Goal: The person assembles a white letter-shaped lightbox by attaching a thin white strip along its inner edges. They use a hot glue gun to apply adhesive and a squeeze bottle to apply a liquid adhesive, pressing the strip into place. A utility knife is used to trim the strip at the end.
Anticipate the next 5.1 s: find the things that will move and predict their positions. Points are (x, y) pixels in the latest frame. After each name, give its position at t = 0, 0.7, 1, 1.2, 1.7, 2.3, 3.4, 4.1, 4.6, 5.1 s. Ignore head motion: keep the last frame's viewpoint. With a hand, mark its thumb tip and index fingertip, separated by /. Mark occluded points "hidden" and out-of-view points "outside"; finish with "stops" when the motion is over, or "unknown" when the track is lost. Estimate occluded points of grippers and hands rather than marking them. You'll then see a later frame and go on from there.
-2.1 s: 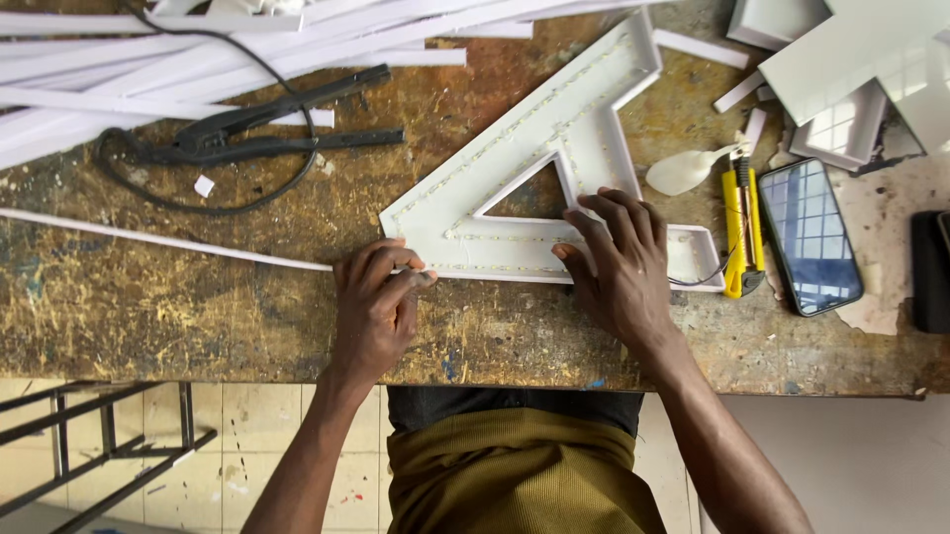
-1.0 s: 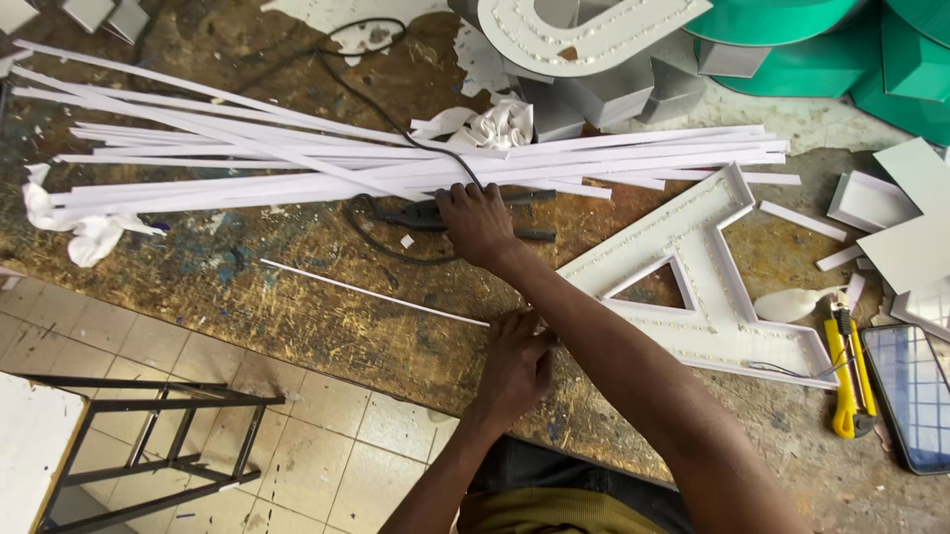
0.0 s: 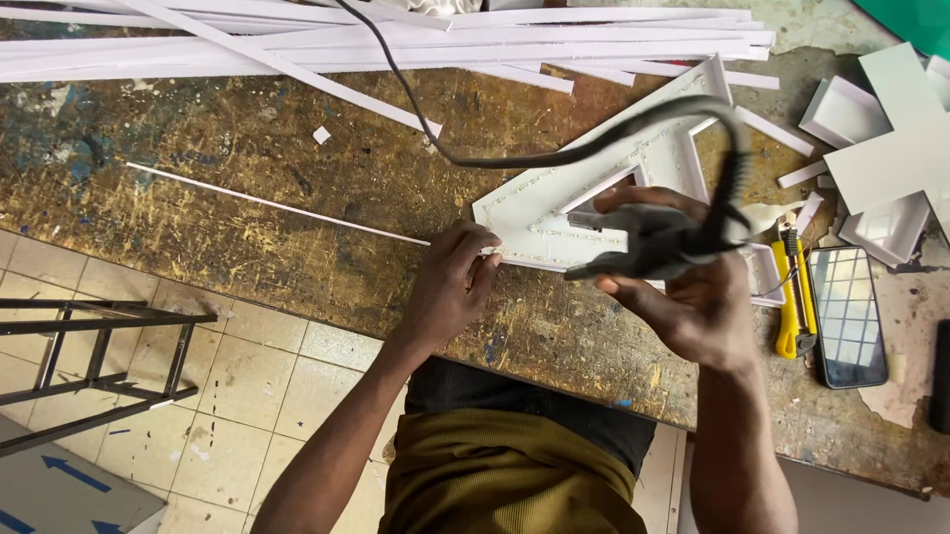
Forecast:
white letter A lightbox: (661, 166) (661, 166) (661, 166) (661, 166) (661, 166) (661, 166) (661, 166) (661, 166) (661, 166) (622, 232)
long thin white strip: (304, 212) (296, 202) (295, 198) (295, 198) (292, 196) (288, 200) (287, 200) (287, 204) (309, 162) (322, 155)
black corded heating tongs: (646, 245) (608, 271) (622, 286) (622, 283) (573, 272) (541, 258) (523, 249) (512, 251) (514, 238) (636, 74)
left hand: (498, 259)/(498, 245) (473, 258)/(484, 249) (475, 257)/(483, 249) (475, 255)/(484, 249) (474, 252)/(481, 250) (474, 259)/(484, 245) (470, 257)/(481, 246) (455, 255)/(463, 249) (452, 250)/(485, 224) (466, 248)/(479, 245)
right hand: (603, 284)/(616, 216) (540, 298)/(568, 224) (554, 299)/(584, 225) (543, 300)/(543, 249) (513, 307)/(539, 240) (508, 270)/(524, 238) (483, 293)/(500, 228) (480, 290)/(494, 232) (495, 272)/(511, 235) (646, 108)/(645, 36)

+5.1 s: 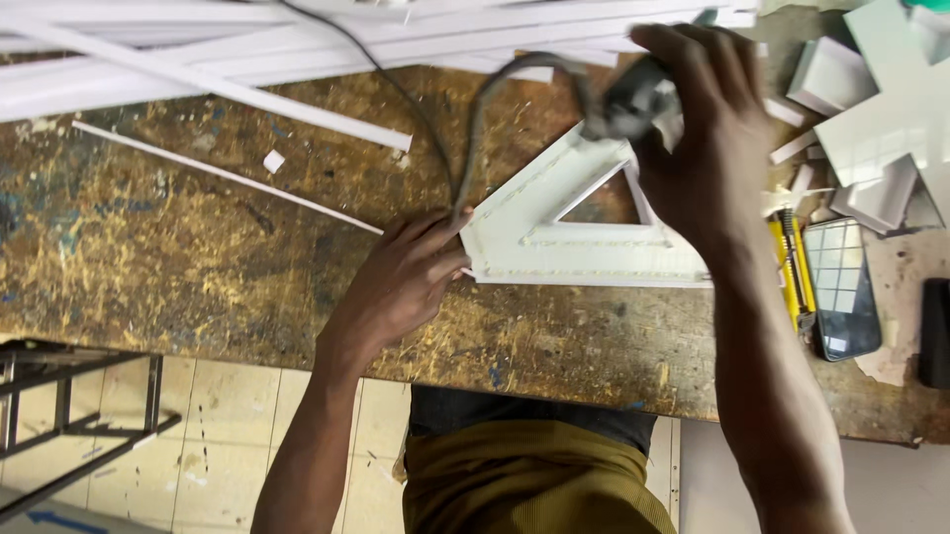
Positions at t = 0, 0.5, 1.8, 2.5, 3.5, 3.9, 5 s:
white letter A lightbox: (616, 237) (655, 184) (668, 206) (666, 205) (659, 218) (652, 213) (679, 183)
long thin white strip: (275, 191) (304, 192) (354, 178) (360, 173) (359, 203) (367, 218) (418, 214)
black corded heating tongs: (641, 96) (629, 27) hidden hidden (704, 72) stops
left hand: (452, 271)/(465, 266) (434, 296)/(467, 278) (468, 300)/(489, 304) (469, 299)/(490, 302) (466, 328)/(486, 334) (472, 339)/(496, 340) (528, 331)/(542, 331)
right hand: (639, 112)/(637, 35) (632, 40)/outside (547, 318)/(537, 324) (547, 315)/(534, 319) (568, 305)/(576, 290) (574, 304)/(579, 284) (624, 273)/(624, 262)

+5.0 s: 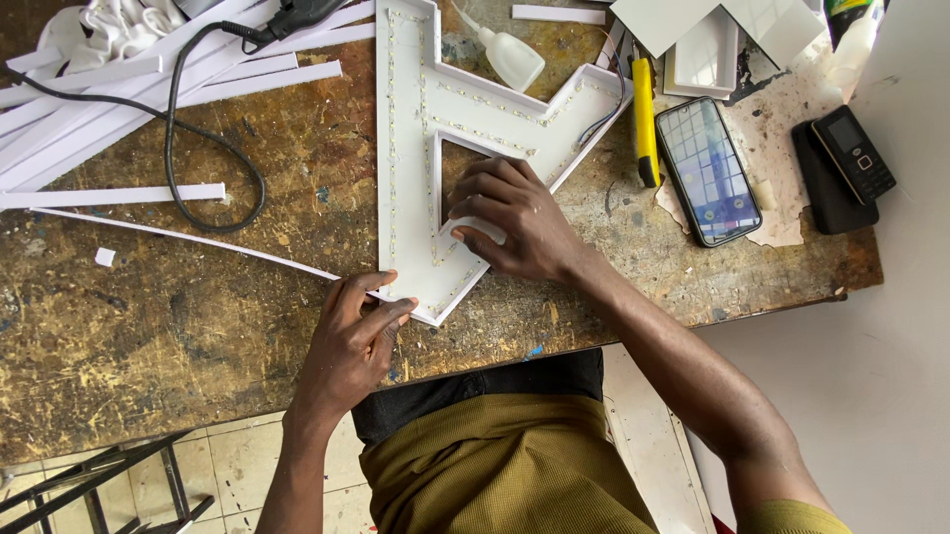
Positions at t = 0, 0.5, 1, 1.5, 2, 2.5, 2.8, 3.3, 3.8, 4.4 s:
white letter A lightbox: (484, 125) (460, 130) (461, 127) (462, 129) (467, 128) (461, 129) stops
left hand: (396, 317)/(411, 312) (377, 309)/(406, 303) (372, 308)/(401, 308) (372, 311)/(399, 316) (365, 313)/(395, 319) (368, 311)/(396, 320) (372, 309)/(399, 320) (368, 309)/(401, 313) (374, 310)/(397, 311) (403, 309)/(408, 318)
right hand: (450, 231)/(452, 220) (436, 306)/(426, 304) (436, 302)/(431, 305) (435, 305)/(435, 306) (443, 285)/(438, 287) (430, 311)/(433, 314) stops

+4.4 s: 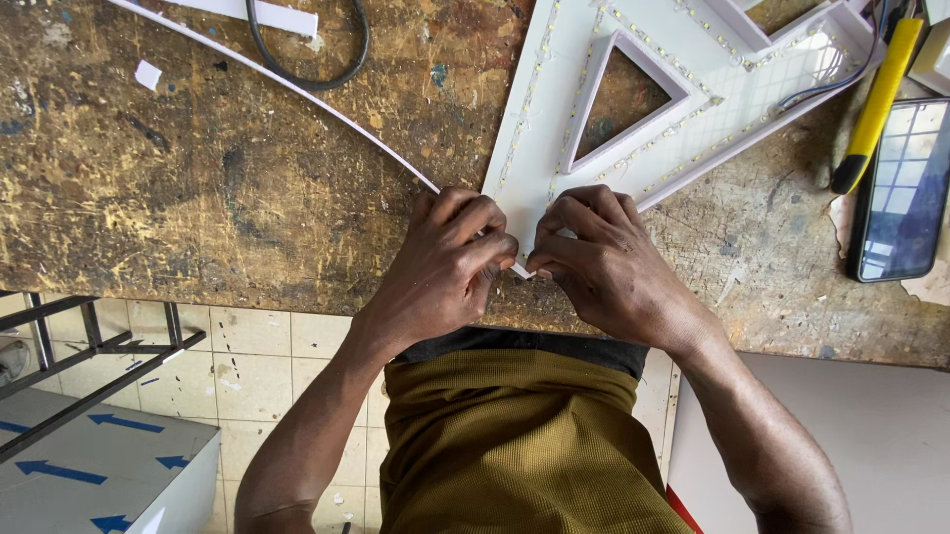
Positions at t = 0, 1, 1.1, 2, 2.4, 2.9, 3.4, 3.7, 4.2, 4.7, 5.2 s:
long thin white strip: (315, 99) (307, 98) (307, 98) (289, 108) (289, 108) (296, 110) (300, 110) (301, 109) (303, 107) (295, 99) (298, 97)
left hand: (505, 254)/(504, 263) (514, 260)/(507, 270) (516, 260)/(508, 269) (449, 225)/(468, 234) (443, 223)/(470, 239) (453, 233)/(488, 248) (476, 244)/(497, 256) (476, 245)/(497, 256) (475, 244)/(491, 266) (472, 244)/(482, 268) (466, 245)/(490, 254)
right hand: (539, 266)/(540, 272) (545, 264)/(530, 267) (542, 263)/(528, 269) (549, 266)/(540, 280) (549, 268)/(540, 280) (549, 266)/(538, 278) (549, 266)/(534, 278) (547, 266)/(534, 277) (549, 266)/(533, 280) (625, 183)/(616, 165) outside

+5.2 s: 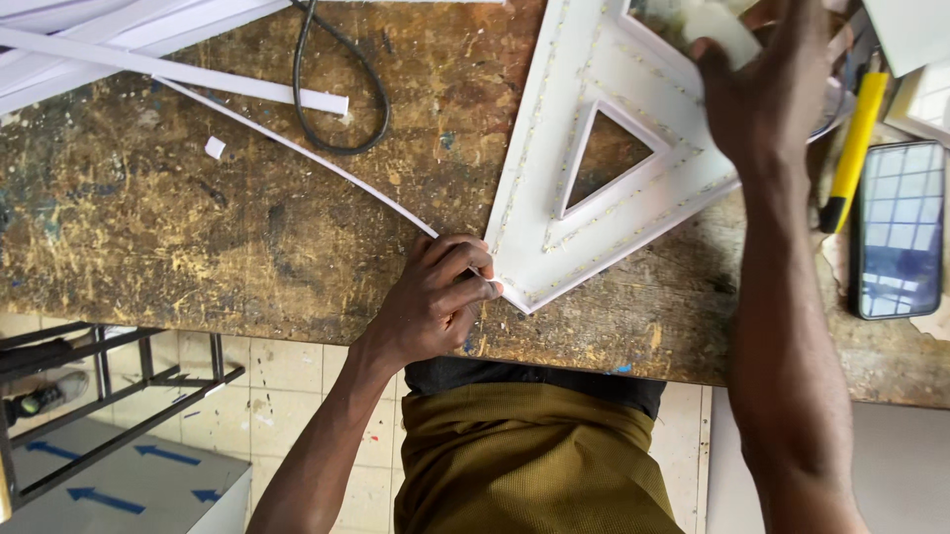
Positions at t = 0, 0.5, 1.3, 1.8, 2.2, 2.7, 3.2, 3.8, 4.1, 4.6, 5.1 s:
white glue squeeze bottle: (718, 33) (690, 114) (552, 230) (545, 228) (550, 234) (559, 236) (546, 228) (577, 215) (666, 130) (623, 138) (621, 140)
left hand: (471, 285)/(492, 293) (478, 284)/(491, 289) (479, 280)/(490, 285) (484, 281)/(490, 286) (477, 280)/(489, 284) (479, 278)/(490, 281) (474, 285)/(490, 271) (481, 281)/(483, 271) (485, 279)/(486, 272) (487, 281)/(490, 277) (477, 278)/(489, 284)
right hand: (702, 41)/(758, 14) (674, 151)/(717, 97) (539, 259)/(531, 234) (529, 258)/(526, 227) (538, 260)/(532, 235) (549, 262)/(539, 241) (535, 255)/(527, 226) (556, 252)/(555, 206) (646, 166)/(689, 107) (612, 160)/(621, 118) (604, 251)/(599, 242)

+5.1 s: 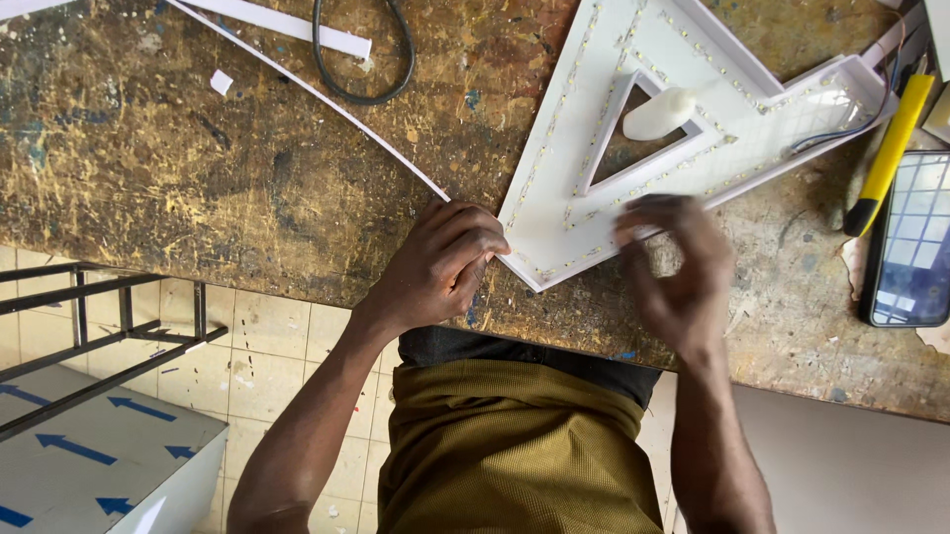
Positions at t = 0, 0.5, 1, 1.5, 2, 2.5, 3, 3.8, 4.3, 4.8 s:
long thin white strip: (335, 108) (341, 115) (350, 125) (354, 128) (358, 128) (362, 132) (362, 133) (350, 121) stops
left hand: (490, 249)/(502, 256) (488, 247)/(504, 256) (491, 246)/(507, 253) (488, 250)/(510, 256) (490, 249)/(512, 253) (495, 243)/(513, 245) (498, 243)/(512, 247) (482, 240)/(502, 243) (472, 246)/(488, 253) (478, 248)/(482, 260)
right hand: (627, 232)/(623, 221) (547, 284)/(547, 288) (545, 281)/(546, 284) (543, 282)/(546, 287) (544, 283)/(546, 286) (542, 282)/(547, 286) (542, 286)/(549, 285) (535, 269)/(532, 275) stops

